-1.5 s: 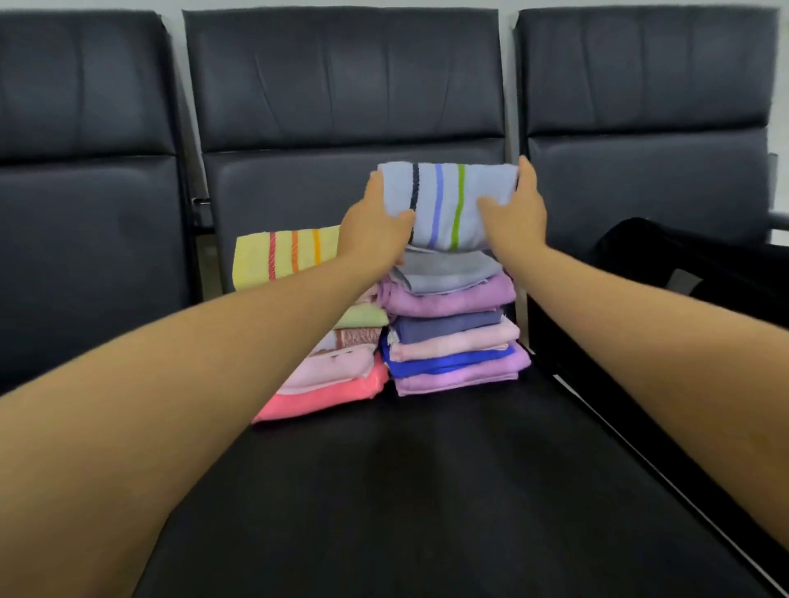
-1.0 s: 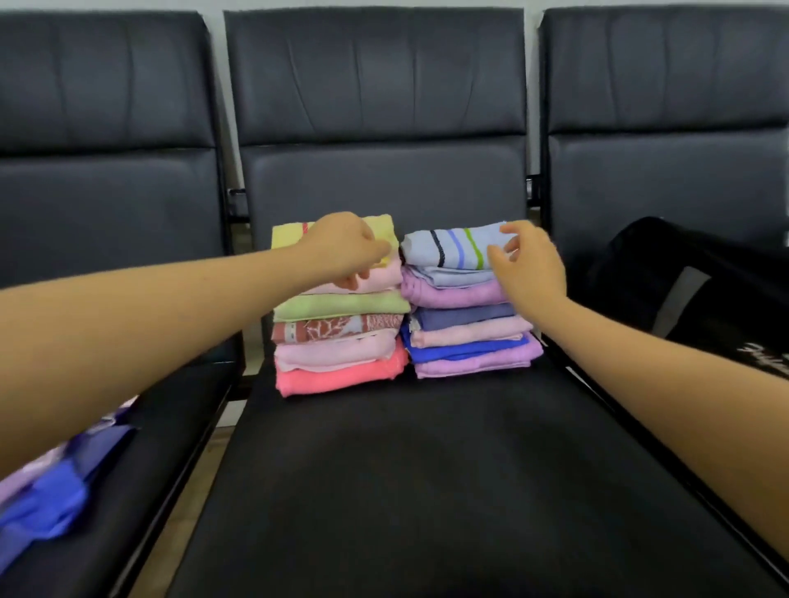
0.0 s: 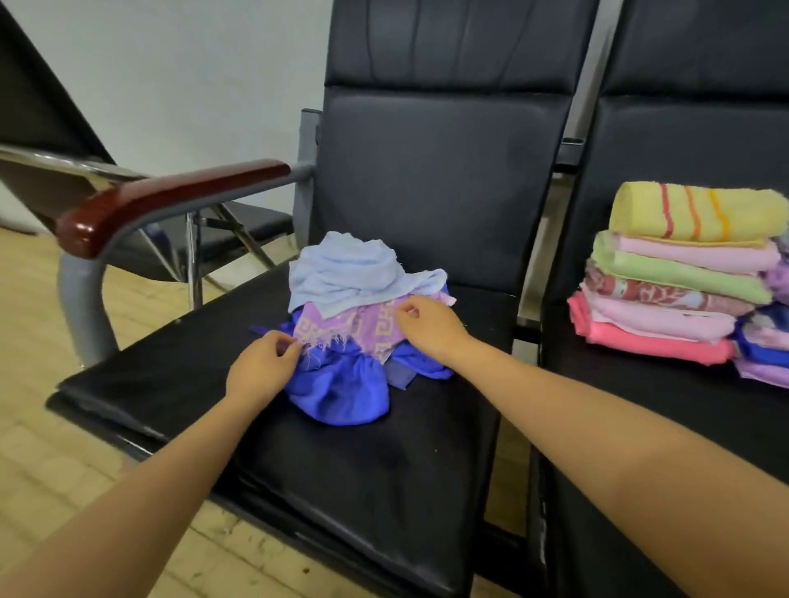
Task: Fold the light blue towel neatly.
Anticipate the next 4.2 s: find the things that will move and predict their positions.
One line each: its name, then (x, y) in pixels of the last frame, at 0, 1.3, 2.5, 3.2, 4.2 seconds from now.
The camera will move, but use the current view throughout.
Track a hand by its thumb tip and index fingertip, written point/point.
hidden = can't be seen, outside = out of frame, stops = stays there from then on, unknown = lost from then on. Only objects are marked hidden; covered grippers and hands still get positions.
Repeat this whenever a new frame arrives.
plain light blue towel: (353, 274) (481, 140) (656, 488) (693, 472) (788, 515)
left hand: (300, 343)/(296, 347) (379, 200)/(345, 189) (672, 357)/(672, 361) outside/(784, 562) outside
right hand: (402, 314)/(400, 327) outside outside outside outside

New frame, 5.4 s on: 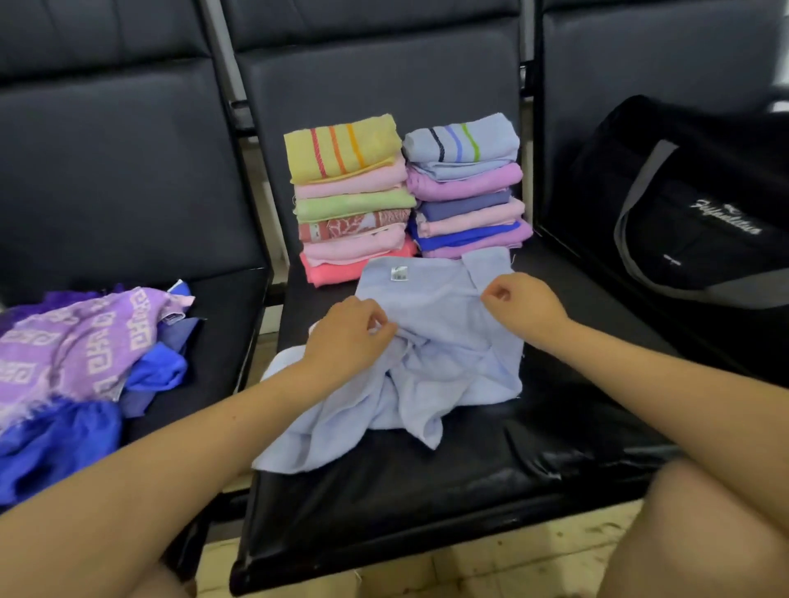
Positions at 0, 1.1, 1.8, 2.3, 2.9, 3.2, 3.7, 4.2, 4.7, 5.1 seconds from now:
plain light blue towel: (413, 351) (407, 351) (408, 347) (414, 347) (435, 354) (437, 354) (431, 346) (432, 339) (434, 331) (436, 333)
left hand: (393, 324)/(386, 321) (335, 332)/(340, 328) (339, 365)/(328, 380) (320, 315)/(336, 318) (333, 309)/(344, 320) (327, 357)/(325, 320) (466, 440)/(452, 419) (416, 362)/(408, 365) (359, 302)/(336, 326) (383, 308)/(378, 305)
right hand: (489, 297)/(489, 304) (506, 279)/(503, 278) (426, 391)/(453, 392) (465, 297)/(464, 311) (541, 298)/(538, 311) (554, 339)/(555, 329) (468, 381)/(468, 380) (487, 356)/(505, 368) (541, 306)/(544, 320) (478, 286)/(494, 287)

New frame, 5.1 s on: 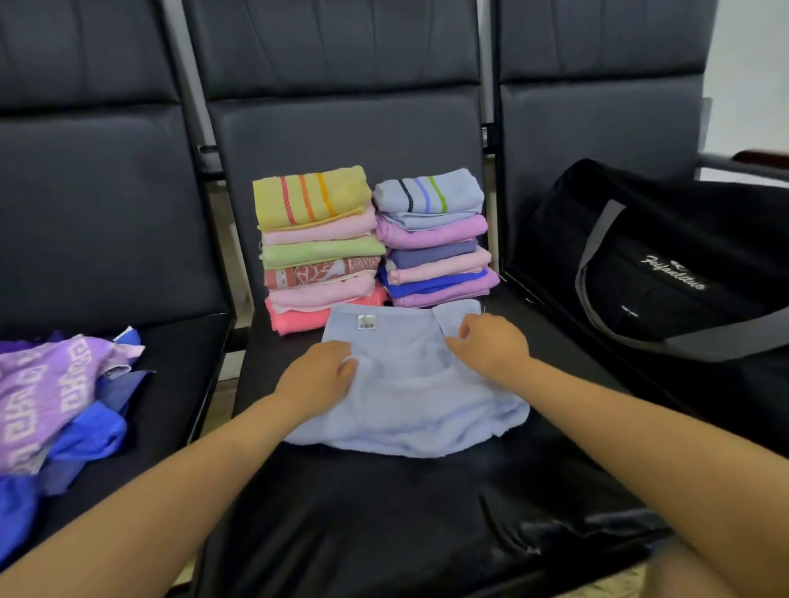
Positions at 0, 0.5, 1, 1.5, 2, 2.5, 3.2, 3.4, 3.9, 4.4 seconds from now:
plain light blue towel: (407, 385) (407, 385) (399, 397) (383, 437) (398, 421) (392, 428) (356, 295) (349, 261) (367, 398) (380, 440)
left hand: (352, 359)/(347, 355) (337, 371)/(326, 388) (327, 385)/(310, 407) (301, 388)/(284, 407) (297, 373)/(295, 383) (301, 382)/(287, 367) (240, 249)/(247, 243) (200, 208)/(224, 198) (215, 233)/(221, 231) (254, 325)/(266, 327)
right hand: (449, 335)/(465, 335) (493, 328)/(496, 338) (480, 332)/(483, 318) (459, 372)/(473, 382) (495, 341)/(496, 344) (482, 345)/(482, 324) (487, 199)/(486, 213) (486, 149)/(477, 160) (467, 206)/(468, 208) (469, 308)/(466, 307)

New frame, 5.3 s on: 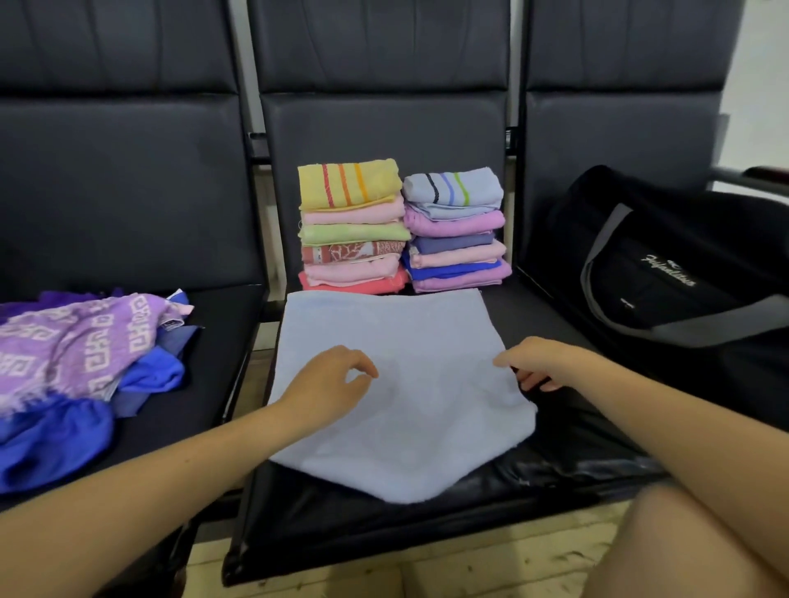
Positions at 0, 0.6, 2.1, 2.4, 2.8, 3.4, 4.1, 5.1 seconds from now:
plain light blue towel: (401, 385) (388, 387) (397, 390) (408, 390) (394, 399) (392, 402) (394, 406) (399, 391)
left hand: (366, 374)/(376, 374) (391, 484)/(385, 436) (294, 427)/(269, 442) (301, 405)/(290, 421) (264, 466)/(276, 451) (291, 413)/(300, 383) (299, 326)/(288, 336) (378, 443)/(370, 425)
right hand: (494, 364)/(503, 369) (525, 423)/(525, 420) (354, 478)/(359, 442) (363, 446)/(369, 444) (386, 452)/(385, 440) (361, 505)/(354, 464) (364, 475)/(361, 455) (379, 431)/(373, 438)

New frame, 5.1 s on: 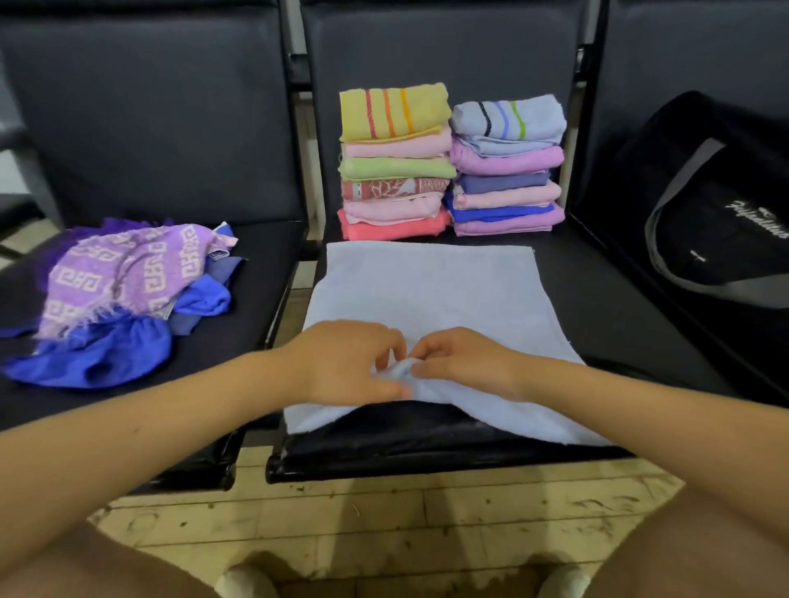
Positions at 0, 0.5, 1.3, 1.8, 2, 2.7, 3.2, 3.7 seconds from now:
plain light blue towel: (434, 330) (434, 317) (445, 312) (443, 319) (441, 311) (441, 318) (411, 311) (396, 314)
left hand: (411, 376)/(403, 360) (368, 317)/(366, 338) (345, 285)/(346, 302) (355, 269)/(352, 279) (349, 253)/(353, 257) (382, 312)/(380, 291) (328, 281)/(330, 276) (328, 290)/(321, 307)
right hand: (412, 366)/(405, 372) (446, 339)/(438, 326) (554, 284)/(542, 292) (535, 274)/(535, 285) (530, 259)/(536, 269) (514, 317)/(542, 316) (478, 246)/(480, 258) (457, 285)/(460, 297)

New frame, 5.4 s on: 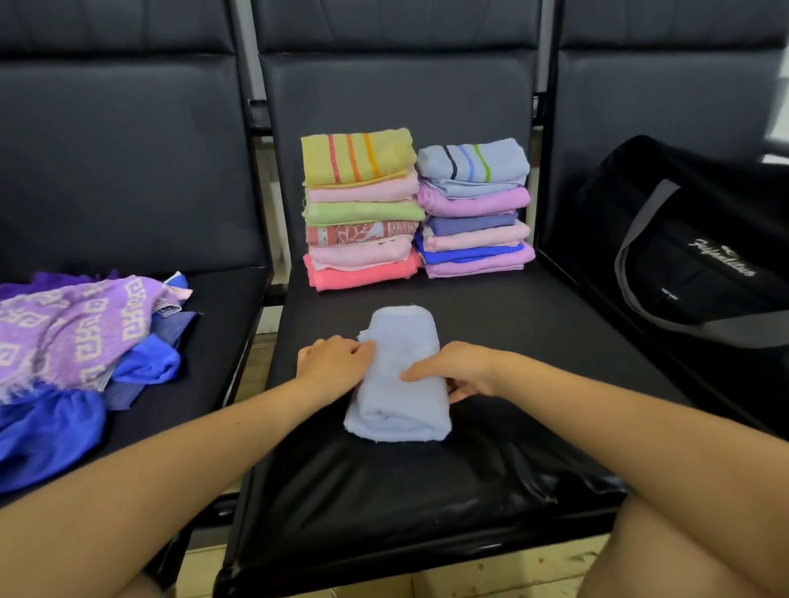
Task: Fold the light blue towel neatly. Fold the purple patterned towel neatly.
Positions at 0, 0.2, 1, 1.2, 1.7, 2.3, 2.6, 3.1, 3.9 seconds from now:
plain light blue towel: (399, 375) (414, 350) (376, 256) (409, 247) (476, 110) (467, 148) stops
purple patterned towel: (74, 329) (74, 329) (74, 329) (74, 329) (74, 329) (74, 329) (74, 329) (74, 329) (124, 261)
left hand: (366, 337)/(361, 374) (386, 311)/(392, 331) (354, 221)/(369, 226) (383, 210)/(373, 207) (437, 113)/(420, 66) (404, 171)/(403, 175) (235, 298)/(240, 301) outside (5, 287)/(25, 272)
right hand: (400, 377)/(406, 373) (402, 346)/(395, 330) (402, 289)/(390, 299) (442, 272)/(438, 268) (519, 108)/(546, 79) (478, 178)/(476, 181) (307, 294)/(311, 307) (127, 336)/(138, 352) (125, 131)/(134, 142)

